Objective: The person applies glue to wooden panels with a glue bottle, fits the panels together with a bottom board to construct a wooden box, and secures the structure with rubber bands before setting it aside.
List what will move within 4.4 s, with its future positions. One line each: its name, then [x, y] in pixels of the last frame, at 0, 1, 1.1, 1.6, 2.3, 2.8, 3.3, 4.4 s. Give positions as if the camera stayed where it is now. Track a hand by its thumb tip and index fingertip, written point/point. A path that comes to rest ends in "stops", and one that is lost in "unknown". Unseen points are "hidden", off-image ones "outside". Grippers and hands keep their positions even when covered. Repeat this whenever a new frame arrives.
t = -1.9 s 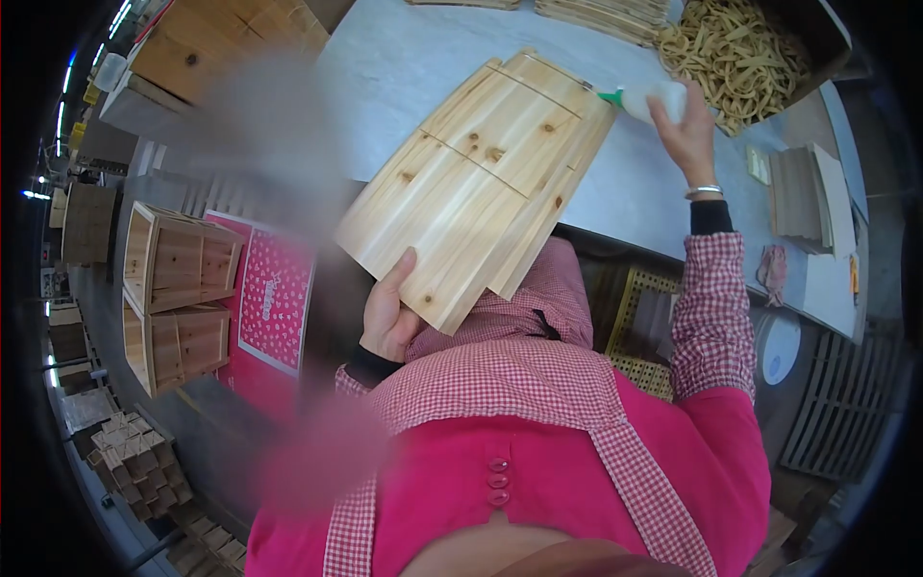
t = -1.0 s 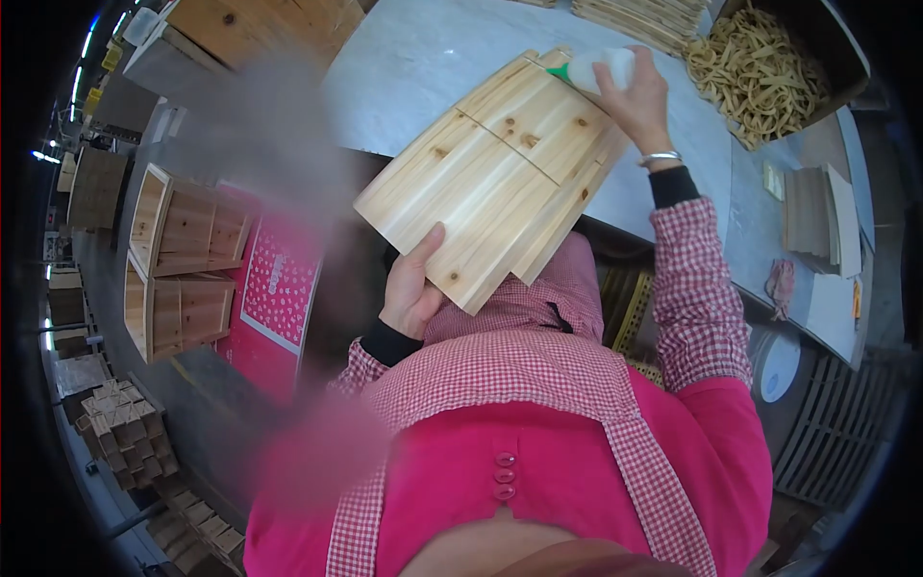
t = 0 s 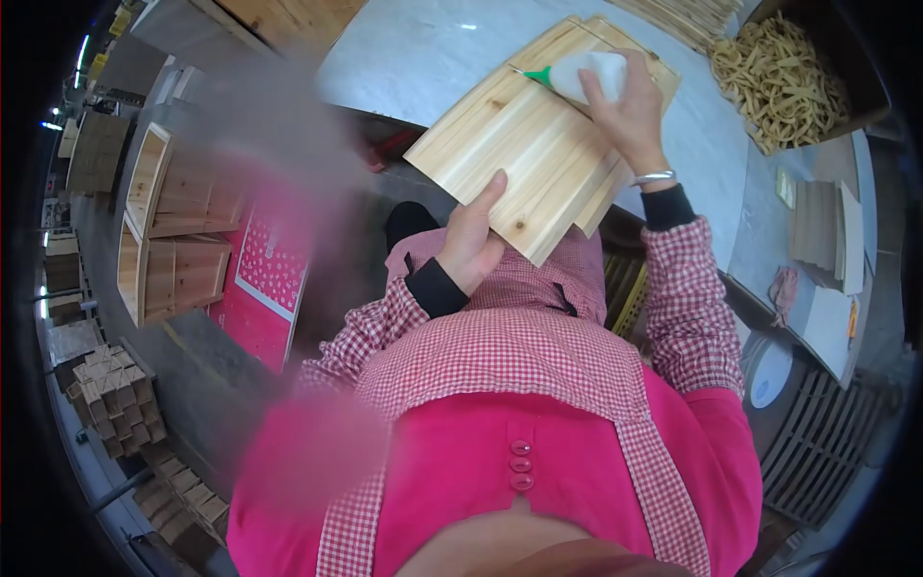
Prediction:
white glue bottle with green nozzle: [583, 76] [722, 118] [720, 118] [684, 162] [627, 213] [707, 100] [723, 104] [700, 146]
grooved wooden panel: [526, 144] [560, 133] [561, 131] [540, 116] [509, 100] [534, 99] [451, 60] [434, 66]
grooved wooden panel: [603, 195] [603, 195] [603, 195] [603, 195] [603, 195] [603, 195] [603, 195] [587, 120]
left hand: [501, 175]/[506, 170] [500, 170]/[506, 166] [499, 170]/[505, 166] [483, 149]/[493, 143] [473, 112]/[479, 105] [471, 142]/[485, 133] [384, 104]/[393, 99] [556, 165]/[572, 171]
right hand: [583, 72]/[611, 57] [739, 120]/[735, 131] [734, 117]/[732, 130] [703, 158]/[704, 163] [641, 208]/[663, 190] [714, 99]/[736, 101] [741, 108]/[738, 115] [708, 140]/[728, 134]

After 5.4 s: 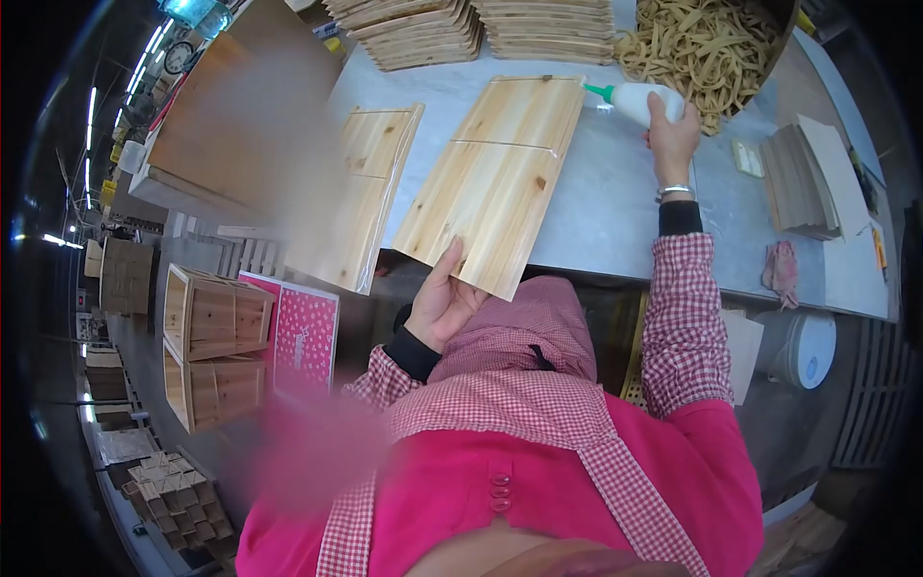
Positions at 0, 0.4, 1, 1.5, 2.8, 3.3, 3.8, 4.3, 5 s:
white glue bottle with green nozzle: [643, 102] [623, 181] [586, 289] [629, 155] [808, 304] [825, 289] [781, 165] [744, 124] [736, 116]
grooved wooden panel: [495, 180] [485, 191] [477, 214] [488, 188] hidden outside stops
left hand: [452, 240]/[479, 232] [450, 236]/[474, 226] [452, 236]/[478, 224] [452, 235]/[477, 223] [794, 12]/outside unknown
right hand: [651, 93]/[666, 104] [633, 168]/[647, 169] [596, 282]/[620, 255] [634, 149]/[657, 138] [822, 326]/[817, 302] [841, 312]/[828, 281] [804, 186]/[789, 176] [770, 138]/[758, 135] [767, 128]/[743, 122]

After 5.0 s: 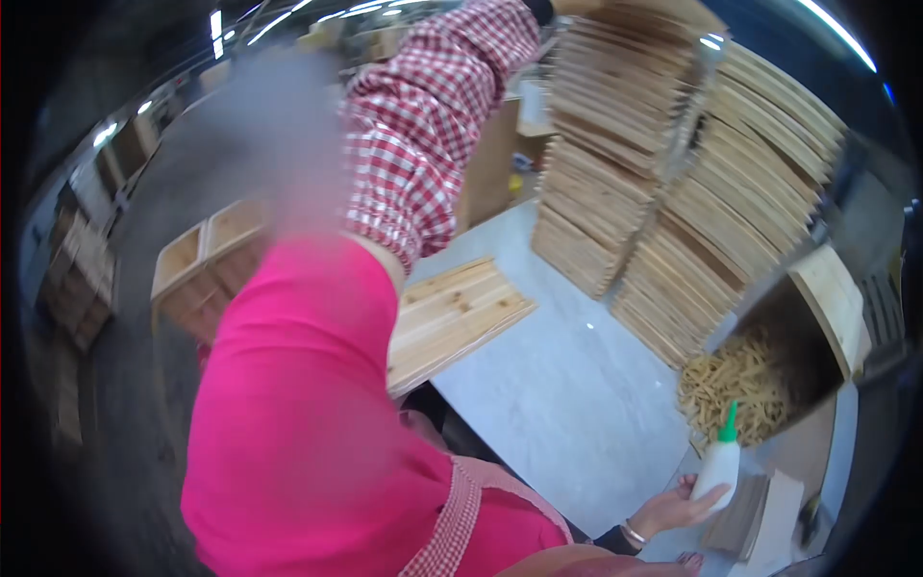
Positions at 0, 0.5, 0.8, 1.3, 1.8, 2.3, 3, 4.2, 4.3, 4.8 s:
white glue bottle with green nozzle: [718, 470] [703, 457] [662, 458] [629, 384] [635, 363] [636, 369] [630, 375] [590, 413] [598, 425] [640, 508]
grooved wooden panel: [635, 12] [505, 317] [519, 435] [524, 431] [522, 433] [524, 434] [522, 431] [525, 422] [525, 424] [534, 430]
grooved wooden panel: [656, 23] [525, 418] [537, 507] [533, 501] stops
left hand: outside [432, 333]/[452, 318] [465, 445]/[471, 437] [444, 438]/[443, 428] [445, 440]/[434, 419] [443, 442]/[440, 422] [443, 442]/[440, 422] [463, 431]/[459, 412] [463, 432]/[460, 412] [458, 425]/[459, 423]
right hand: [730, 487]/[721, 474] [706, 481]/[700, 470] [679, 469]/[676, 466] [640, 379]/[660, 382] [628, 363]/[661, 346] [632, 367]/[654, 359] [626, 371]/[652, 363] [589, 412]/[616, 403] [598, 425]/[624, 415] [644, 508]/[659, 505]

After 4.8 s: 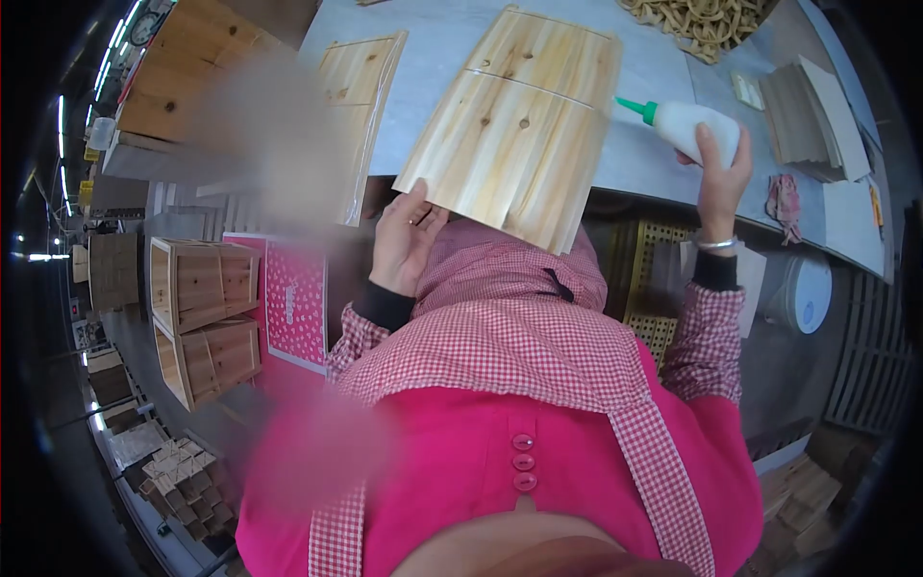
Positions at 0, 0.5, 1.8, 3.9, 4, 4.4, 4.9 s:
white glue bottle with green nozzle: [692, 130] [677, 82] [617, 118] hidden [610, 36] [573, 6] [663, 48]
grooved wooden panel: [505, 127] [477, 141] [453, 103] hidden hidden hidden hidden
grooved wooden panel: [574, 195] [574, 195] [574, 195] [574, 195] [574, 195] [574, 195] [519, 118]
left hand: [422, 186]/[425, 186] [441, 208]/[457, 200] [418, 159]/[435, 142] unknown
right hand: [697, 125]/[709, 116] [692, 79]/[697, 86] [629, 106]/[639, 99] unknown

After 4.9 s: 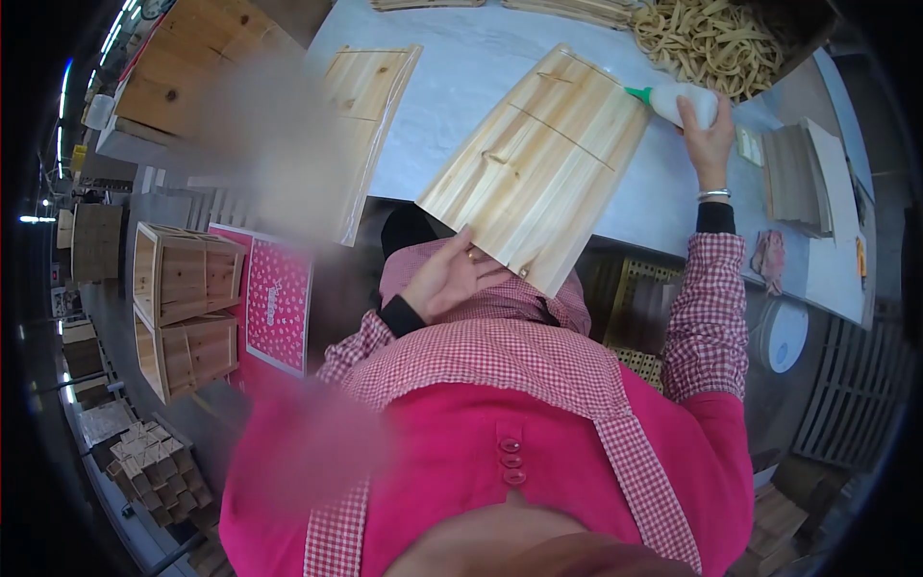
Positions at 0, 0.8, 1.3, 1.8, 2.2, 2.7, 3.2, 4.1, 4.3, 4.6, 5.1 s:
white glue bottle with green nozzle: [679, 104] [571, 118] [665, 185] [719, 164] [717, 128] [673, 231] [663, 244] [757, 178] [765, 200] stops
grooved wooden panel: [537, 170] [520, 180] [530, 177] [551, 166] [555, 161] [543, 137] [542, 131] [535, 136] [533, 121] [514, 118] [475, 101]
left hand: [465, 225]/[497, 228] [494, 226]/[515, 216] [503, 232]/[518, 219] [490, 224]/[512, 208] [490, 222]/[510, 205] [485, 181]/[506, 166] [486, 182]/[507, 166] [456, 211]/[477, 195] [451, 199]/[472, 183] [438, 197]/[461, 181] [419, 194]/[439, 174]
right hand: [680, 96]/[700, 90] [571, 114]/[602, 101] [664, 181]/[686, 169] [732, 164]/[738, 167] [729, 126]/[734, 134] [690, 228]/[702, 213] [676, 242]/[702, 220] [765, 184]/[779, 197] [770, 208]/[786, 221] [781, 250]/[786, 252] [796, 184]/[798, 184]

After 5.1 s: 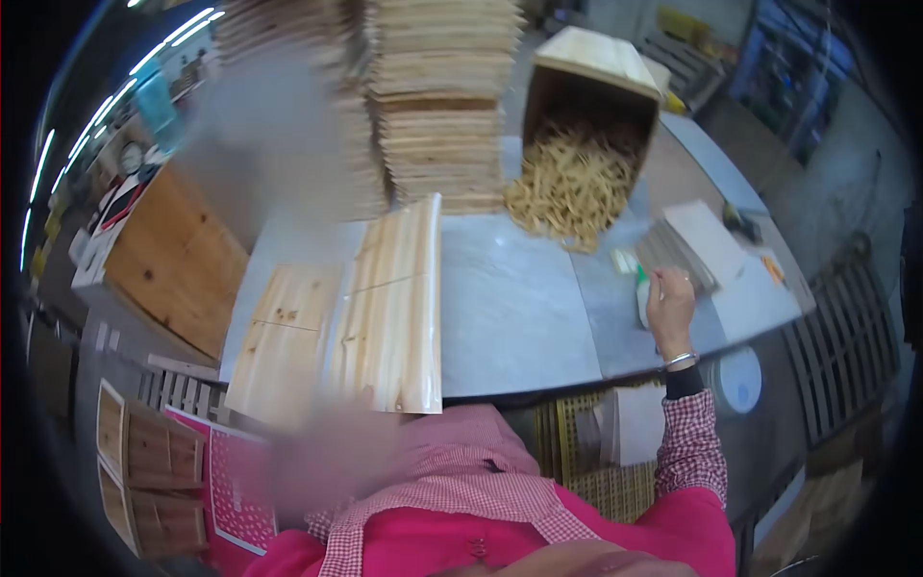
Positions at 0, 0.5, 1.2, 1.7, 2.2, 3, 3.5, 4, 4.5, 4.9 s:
grooved wooden panel: [389, 310] [340, 305] [324, 307] [307, 374] [313, 362] [381, 311] [378, 311] [386, 325] [380, 317] [371, 320]
grooved wooden panel: hidden hidden outside [528, 263] [463, 334] [460, 328] [484, 339] stops
thin square bottom board: [640, 423] [640, 423] [640, 423] [640, 423] [640, 423] [640, 423] [640, 423] [641, 428] [637, 437] [612, 422]
left hand: [361, 388]/[373, 371] [348, 402]/[344, 379] [308, 402]/[319, 376] [310, 446]/[313, 410] [338, 423]/[331, 400] [399, 389]/[394, 398] [388, 388]/[376, 374] [393, 389]/[385, 372] [392, 388]/[381, 366] [395, 388]/[386, 372]
right hand: [655, 272]/[657, 270] outside outside [610, 356]/[594, 333] [471, 418]/[464, 391] [459, 414]/[454, 384] [670, 333]/[675, 332] [611, 436]/[640, 417] [627, 444]/[639, 432] [611, 421]/[621, 400]

